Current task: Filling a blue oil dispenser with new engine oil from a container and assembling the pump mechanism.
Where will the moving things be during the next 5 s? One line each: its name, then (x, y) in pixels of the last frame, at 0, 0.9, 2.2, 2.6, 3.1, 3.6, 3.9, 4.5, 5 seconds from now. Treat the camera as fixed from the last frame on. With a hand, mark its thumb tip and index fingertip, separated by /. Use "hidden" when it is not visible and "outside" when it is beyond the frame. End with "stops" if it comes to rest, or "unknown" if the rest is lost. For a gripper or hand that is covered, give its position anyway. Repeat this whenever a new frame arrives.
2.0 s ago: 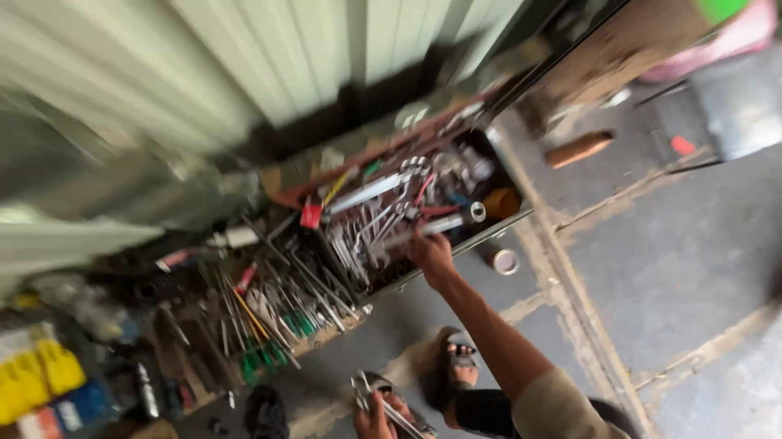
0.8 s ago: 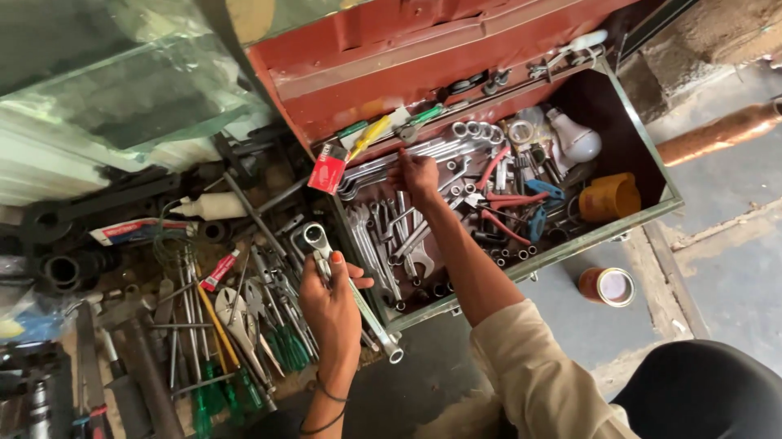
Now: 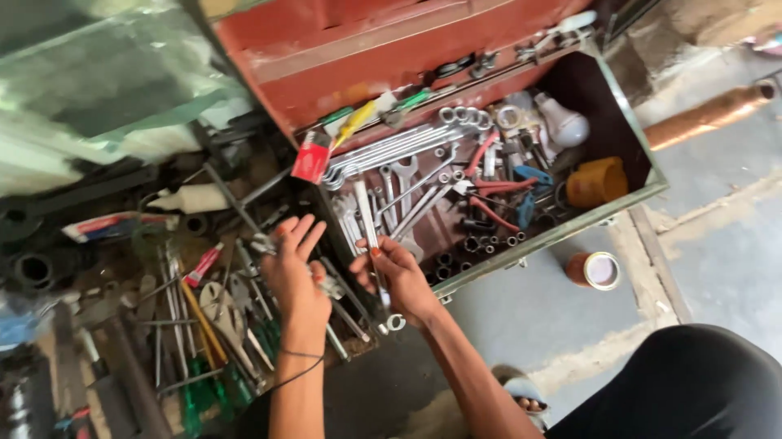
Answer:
large chrome ring spanner: (374, 250) (315, 264) (302, 262) (306, 260) (372, 221) (428, 175) (407, 129) (404, 130) (393, 134)
bunch of open-ended spanners: (299, 266) (280, 244) (266, 246) (268, 242) (352, 229) (350, 228) (333, 231) (328, 233) (320, 235)
left hand: (282, 229)/(297, 221) (289, 223)/(310, 247) (271, 224)/(294, 244) (276, 221)/(298, 239) (352, 194)/(365, 208) (330, 185)/(351, 188) (305, 191)/(329, 195) (301, 192)/(323, 198) (290, 195)/(317, 201)
right hand: (370, 255)/(355, 251) (399, 203)/(391, 208) (379, 140)/(379, 139) (379, 136)/(373, 139) (385, 230)/(375, 213) (422, 176)/(417, 175) (394, 139)/(401, 137) (401, 127)/(389, 129) (399, 129)/(380, 125)

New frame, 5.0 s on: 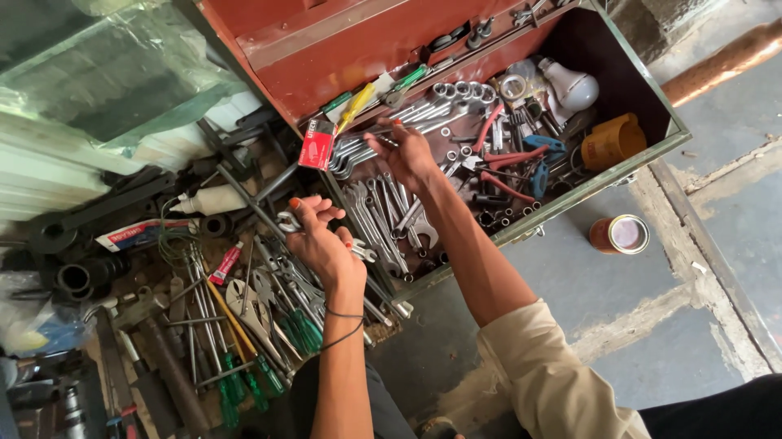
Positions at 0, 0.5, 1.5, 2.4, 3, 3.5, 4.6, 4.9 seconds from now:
bunch of open-ended spanners: (326, 237) (328, 238) (376, 216) (357, 218) (345, 286) (331, 287) hidden hidden
left hand: (293, 199)/(320, 203) (293, 202)/(318, 205) (331, 191)/(358, 167) (300, 197)/(300, 186) (151, 284)/(177, 284) (152, 277)/(181, 281) (204, 248)/(220, 257) (242, 233)/(247, 243)
right hand: (399, 124)/(380, 122) (384, 113)/(374, 126) (389, 228)/(387, 220) (364, 235)/(365, 231) (350, 297)/(354, 285) (334, 294)/(341, 300) (424, 173)/(431, 162) (445, 176)/(444, 179)

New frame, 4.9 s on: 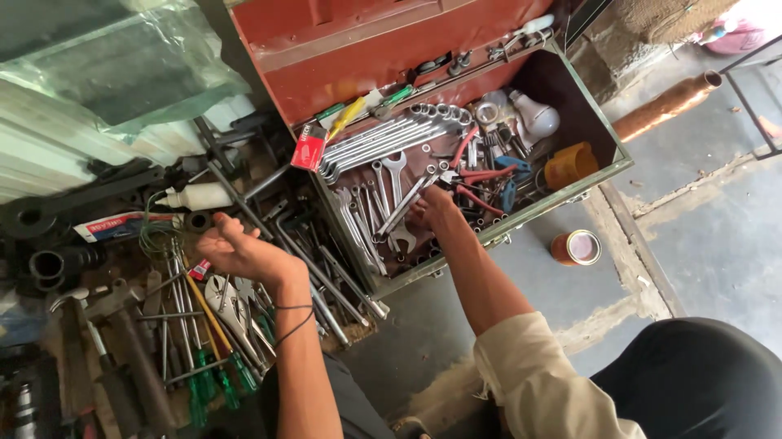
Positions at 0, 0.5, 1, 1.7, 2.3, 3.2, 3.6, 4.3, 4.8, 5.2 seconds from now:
slim chrome ring spanner: (404, 202) (402, 201) (396, 206) (387, 140) (363, 138) hidden hidden hidden hidden hidden
slim chrome ring spanner: (412, 205) hidden hidden hidden hidden (408, 197) (372, 151) (366, 137) stops
left hand: (223, 221)/(227, 232) (230, 212)/(234, 222) (233, 208)/(233, 218) (237, 208)/(235, 218) (239, 204)/(237, 215) (253, 205)/(251, 212) (246, 207)/(244, 215) (244, 207)/(239, 213) (242, 211)/(236, 215) (251, 209)/(243, 213)
right hand: (420, 188)/(419, 191) (403, 189)/(418, 196) (390, 202)/(405, 200) (378, 157)/(379, 154) (374, 132)/(364, 136) (403, 199)/(421, 196) (386, 142)/(382, 146) (366, 134)/(358, 134) (365, 127)/(360, 128) (365, 123)/(359, 134)

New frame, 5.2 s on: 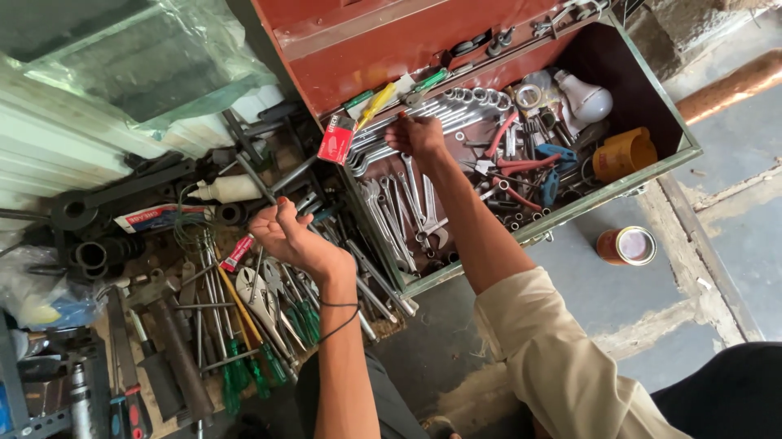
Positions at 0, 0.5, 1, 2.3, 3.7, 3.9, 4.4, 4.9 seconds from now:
small chrome ring spanner: (436, 227) (436, 227) (458, 221) (411, 134) (399, 129) (400, 131) hidden hidden
left hand: (284, 206)/(276, 210) (284, 205)/(278, 211) (305, 196)/(300, 201) (285, 203)/(281, 207) (286, 205)/(282, 212) (289, 204)/(285, 211) (291, 205)/(288, 212) (249, 227)/(251, 224)
right hand: (400, 111)/(393, 123) (397, 117)/(392, 129) (472, 216)/(475, 210) (428, 130)/(411, 129) (397, 117)/(391, 123) (396, 118)/(391, 125) (407, 126)/(402, 128) (334, 257)/(334, 247)

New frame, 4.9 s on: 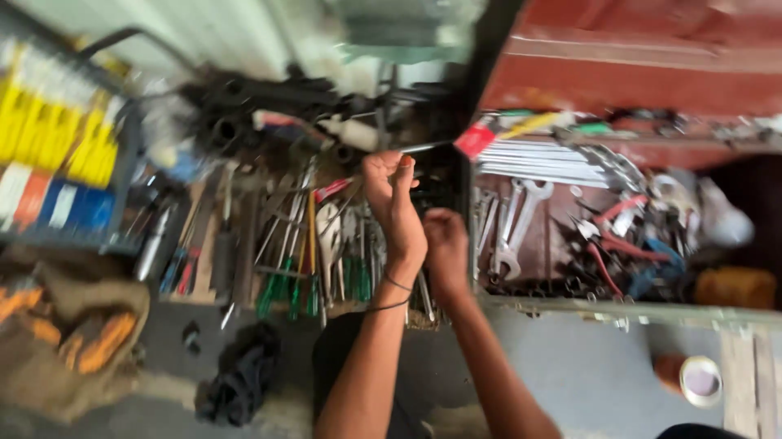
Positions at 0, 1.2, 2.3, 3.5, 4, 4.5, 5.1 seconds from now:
black cloth rag: (238, 376) (238, 376) (360, 347) (331, 411) (357, 334) stops
left hand: (403, 163)/(400, 162) (430, 222)/(406, 205) (340, 273)/(324, 254) (251, 421)/(283, 413) outside unknown
right hand: (426, 229)/(430, 220) (319, 329)/(327, 305) (351, 272)/(364, 253) outside outside unknown

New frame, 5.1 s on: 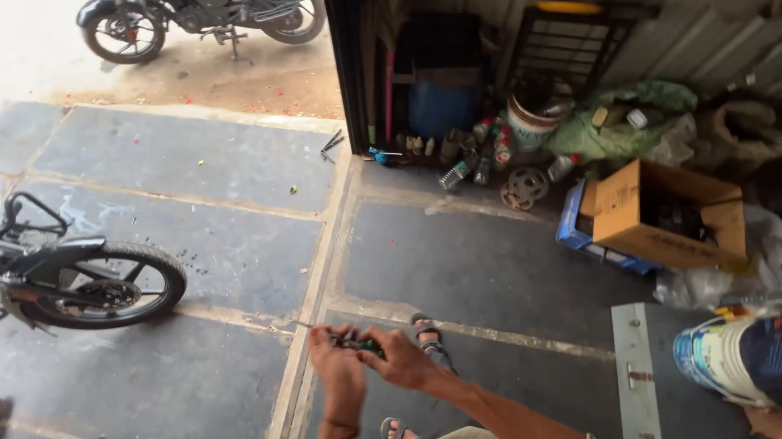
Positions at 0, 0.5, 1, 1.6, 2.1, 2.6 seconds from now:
green-handled screwdriver: (346, 340) (500, 329) (515, 283) (493, 228) (436, 155) (419, 200)
left hand: (311, 331)/(320, 332) (329, 379)/(323, 378) unknown
right hand: (360, 361)/(363, 352) (500, 334)/(506, 337) (514, 291)/(515, 298) (496, 232)/(498, 237) (443, 157)/(446, 162) (423, 200)/(427, 202)

